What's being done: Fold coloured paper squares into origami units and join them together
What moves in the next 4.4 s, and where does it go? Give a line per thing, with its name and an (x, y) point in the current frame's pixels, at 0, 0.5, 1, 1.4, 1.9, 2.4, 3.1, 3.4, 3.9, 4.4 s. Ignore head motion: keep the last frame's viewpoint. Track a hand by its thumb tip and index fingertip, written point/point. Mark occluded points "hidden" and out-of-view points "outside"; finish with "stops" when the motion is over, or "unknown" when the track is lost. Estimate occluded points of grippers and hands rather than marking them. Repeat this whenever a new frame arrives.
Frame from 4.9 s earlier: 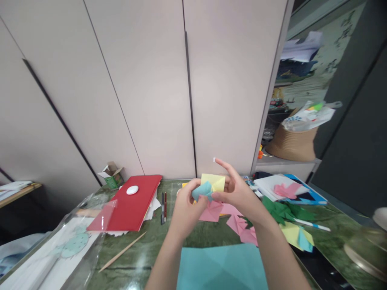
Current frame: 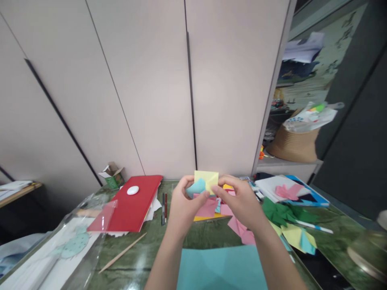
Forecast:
left hand: (210, 191)/(204, 182) (208, 188)/(200, 180) (209, 189)/(199, 179) (212, 190)/(199, 179) (209, 191)/(198, 178) (209, 192)/(198, 178) (205, 191)/(196, 176) (206, 189)/(195, 177) (207, 190)/(197, 176) (210, 190)/(199, 177)
right hand: (214, 186)/(219, 198) (216, 184)/(215, 194) (218, 186)/(215, 187) (218, 188)/(215, 193) (216, 189)/(213, 195) (215, 190)/(211, 194) (214, 189)/(210, 194) (214, 188)/(209, 192) (216, 188)/(212, 193) (216, 192)/(212, 194)

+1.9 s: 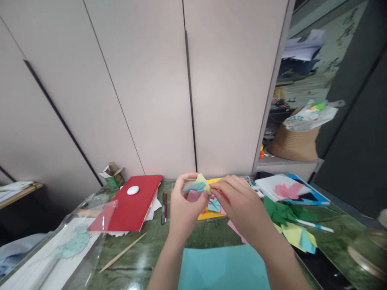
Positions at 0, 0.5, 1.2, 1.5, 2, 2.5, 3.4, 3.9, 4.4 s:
joined yellow and blue origami units: (199, 184) (199, 184) (197, 184) (196, 183) (197, 183) (199, 183) (207, 184) stops
left hand: (208, 191)/(197, 178) (208, 191)/(197, 177) (204, 190)/(195, 176) (205, 189)/(194, 177) (206, 190)/(196, 176) (209, 189)/(198, 177) (211, 194)/(205, 182) (211, 194)/(206, 184) (211, 192)/(203, 180)
right hand: (215, 189)/(212, 195) (214, 190)/(211, 193) (213, 189)/(209, 193) (213, 188)/(208, 192) (215, 188)/(211, 193) (215, 191)/(211, 193) (216, 208)/(217, 204) (215, 201)/(215, 196) unknown

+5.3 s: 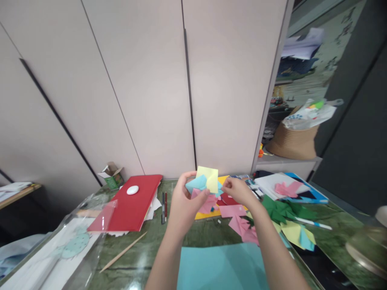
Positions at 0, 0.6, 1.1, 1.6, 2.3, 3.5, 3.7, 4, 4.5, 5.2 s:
blue origami unit: (219, 190) (221, 230) stops
pink origami unit: (238, 224) (238, 224) (238, 223) (225, 174) (225, 178) (218, 172) (218, 172) (218, 173) (220, 172) (223, 170)
left hand: (210, 188)/(199, 175) (208, 187)/(198, 174) (206, 188)/(194, 172) (202, 187)/(205, 186) (207, 187)/(201, 176) (203, 185)/(202, 177) (204, 186)/(205, 177) stops

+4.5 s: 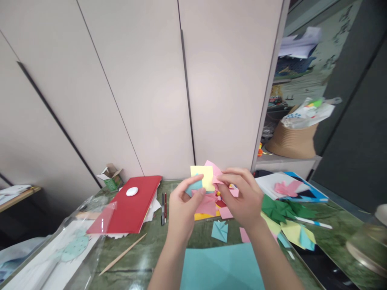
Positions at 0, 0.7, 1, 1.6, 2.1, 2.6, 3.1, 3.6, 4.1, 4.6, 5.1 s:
left hand: (205, 187)/(201, 177) (208, 188)/(204, 177) (207, 187)/(204, 178) (206, 188)/(205, 177) (207, 189)/(207, 178) (209, 190)/(209, 178) (208, 190)/(209, 179) stops

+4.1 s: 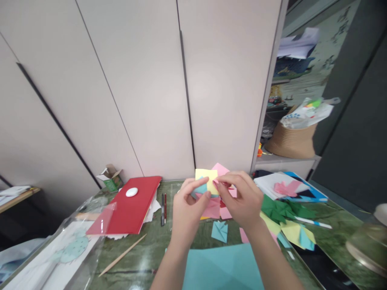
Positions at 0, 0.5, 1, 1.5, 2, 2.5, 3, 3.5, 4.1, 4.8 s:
joined yellow and blue origami units: (206, 183) (206, 183) (205, 183) (205, 183) (205, 182) (205, 182) (203, 183) (201, 183) (200, 183) (197, 181)
pink origami unit: (221, 176) (220, 175) (219, 175) (219, 175) (219, 175) (219, 175) (219, 175) (218, 175) (213, 174) (211, 171)
right hand: (221, 182)/(218, 183) (222, 182)/(219, 184) (221, 182)/(215, 184) (219, 184)/(214, 185) (220, 183)/(215, 186) (219, 183)/(214, 186) (219, 183)/(213, 186) (215, 184)/(209, 186) (219, 187)/(214, 188) (216, 179)/(219, 164)

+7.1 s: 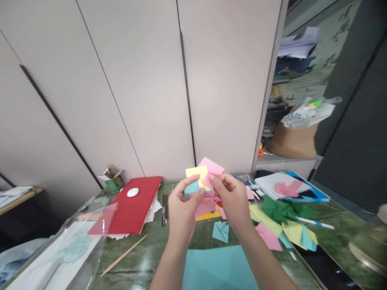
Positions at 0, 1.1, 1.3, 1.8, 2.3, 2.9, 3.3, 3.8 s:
right hand: (212, 176)/(215, 190) (209, 182)/(209, 185) (209, 181)/(210, 187) (208, 180)/(206, 181) (208, 180)/(206, 184) (221, 173)/(218, 189) (211, 180)/(213, 190) (212, 185)/(215, 194)

